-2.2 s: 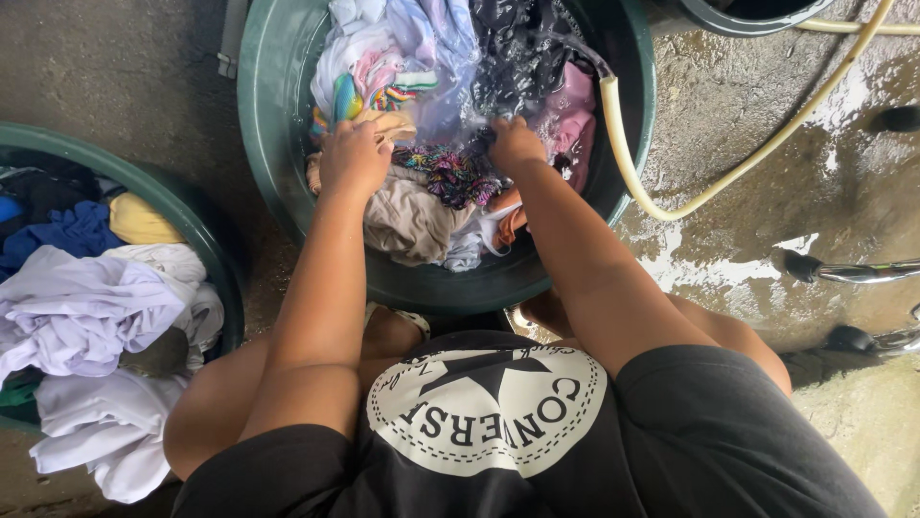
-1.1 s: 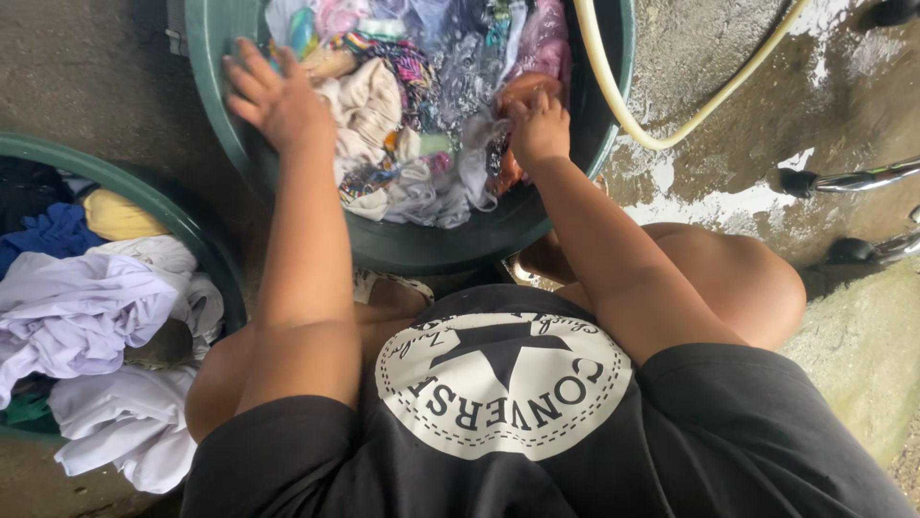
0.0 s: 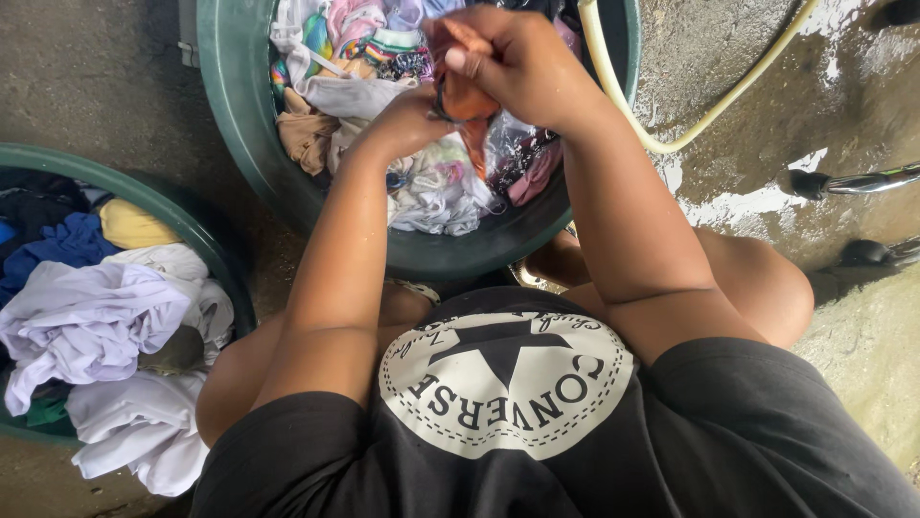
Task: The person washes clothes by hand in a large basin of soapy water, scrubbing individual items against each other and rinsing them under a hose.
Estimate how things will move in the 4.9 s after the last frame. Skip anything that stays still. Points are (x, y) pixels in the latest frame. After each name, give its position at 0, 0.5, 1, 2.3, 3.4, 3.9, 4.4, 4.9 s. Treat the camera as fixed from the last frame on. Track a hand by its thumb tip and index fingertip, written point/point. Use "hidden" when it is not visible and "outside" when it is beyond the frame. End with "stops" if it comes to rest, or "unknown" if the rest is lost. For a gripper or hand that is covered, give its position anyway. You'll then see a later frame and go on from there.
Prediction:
orange garment with black trim: (464, 98) (385, 29) (396, 46) (472, 141) (435, 92) hidden hidden hidden
white garment with straps: (352, 96) (352, 96) (402, 94) hidden hidden hidden hidden hidden
left hand: (454, 125)/(449, 102) (357, 83)/(327, 36) (389, 99)/(383, 84) (490, 157)/(496, 112) (364, 51)/(400, 59) outside (422, 89)/(422, 89) (374, 186)/(377, 167)
right hand: (447, 66)/(441, 44) (563, 13)/(455, 12) (506, 116)/(513, 105) (486, 77)/(453, 78) (401, 94)/(422, 94) outside outside (491, 141)/(490, 127)

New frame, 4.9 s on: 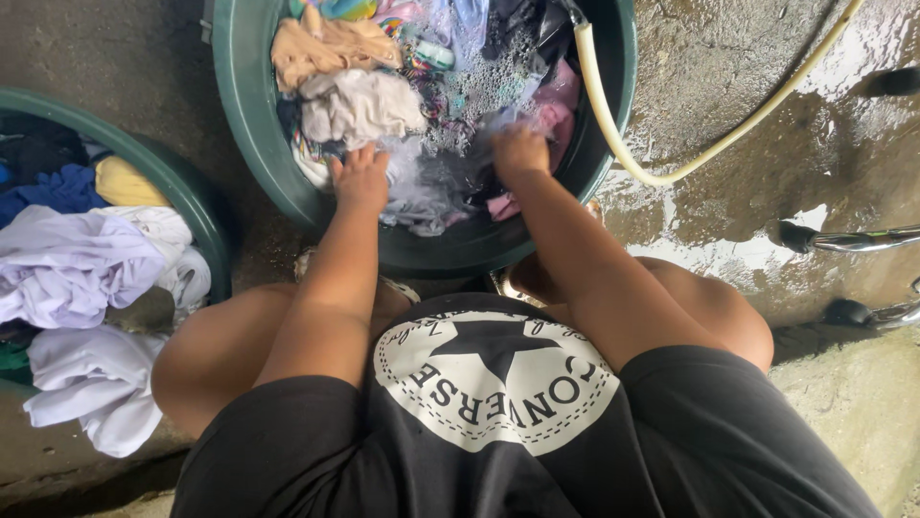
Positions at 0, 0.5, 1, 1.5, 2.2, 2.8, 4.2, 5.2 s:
small pale lavender-white cloth: (410, 173) (474, 119) (424, 139) (505, 145) (419, 107) (445, 115) hidden hidden
left hand: (382, 172)/(388, 154) (471, 118)/(469, 96) (425, 157)/(415, 144) (520, 168)/(500, 156) (383, 48)/(429, 47) (406, 70)/(432, 72) (398, 168)/(362, 150) (436, 78)/(450, 65)
right hand: (501, 146)/(502, 133) (470, 91)/(453, 102) (427, 103)/(443, 116) (486, 107)/(482, 113) (418, 98)/(403, 79) (447, 61)/(448, 85) outside (502, 58)/(478, 51)

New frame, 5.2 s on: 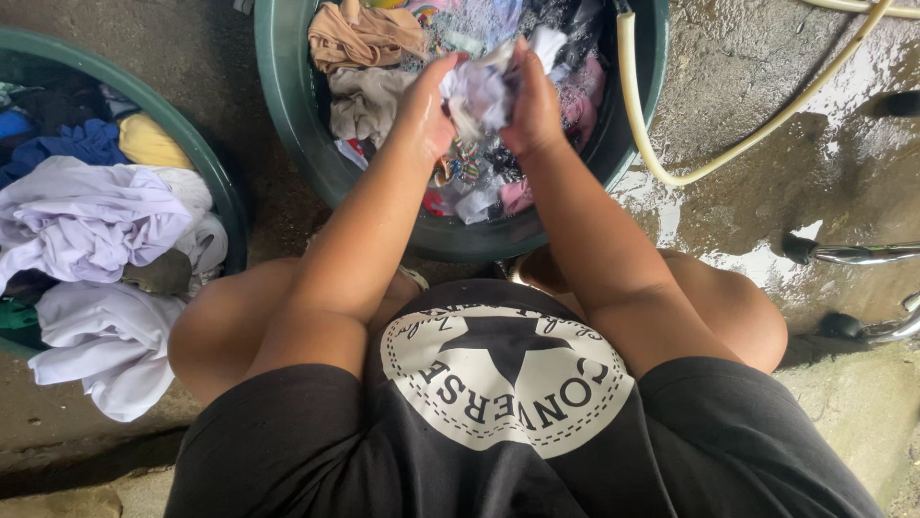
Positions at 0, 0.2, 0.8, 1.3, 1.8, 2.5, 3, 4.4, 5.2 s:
bunch of small white socks: (480, 92) (482, 108) (406, 95) (421, 58) (432, 97) (467, 56) (482, 68) outside hidden
left hand: (459, 68)/(473, 57) (463, 85)/(479, 93) (394, 29)/(387, 23) (430, 42)/(426, 44) (413, 86)/(432, 92) (460, 68)/(437, 44) (486, 67)/(474, 40) outside outside
right hand: (527, 51)/(502, 44) (499, 61)/(489, 75) (419, 201)/(423, 160) (485, 183)/(506, 170) (469, 142)/(461, 123) (508, 65)/(524, 54) (539, 18)/(496, 24) outside unknown

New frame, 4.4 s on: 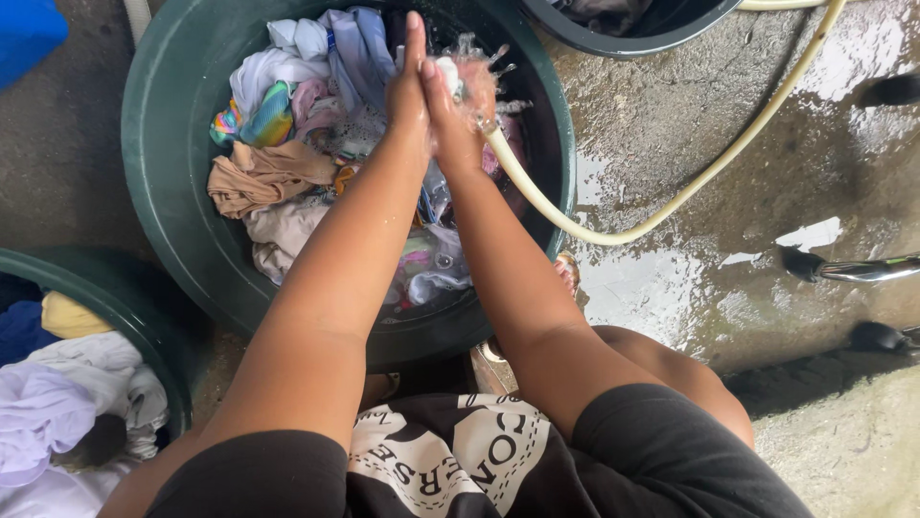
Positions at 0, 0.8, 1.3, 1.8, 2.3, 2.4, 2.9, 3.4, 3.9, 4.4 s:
pale yellow hose: (615, 240) (615, 240) (651, 236) (629, 234) stops
left hand: (413, 26)/(432, 71) (256, 90)/(305, 73) (231, 177)/(298, 110) (231, 219)/(301, 137) (307, 182)/(352, 134) (322, 175)/(361, 136) (353, 178)/(357, 150) (354, 190)/(351, 160) (374, 202)/(372, 181) (371, 208)/(368, 186)

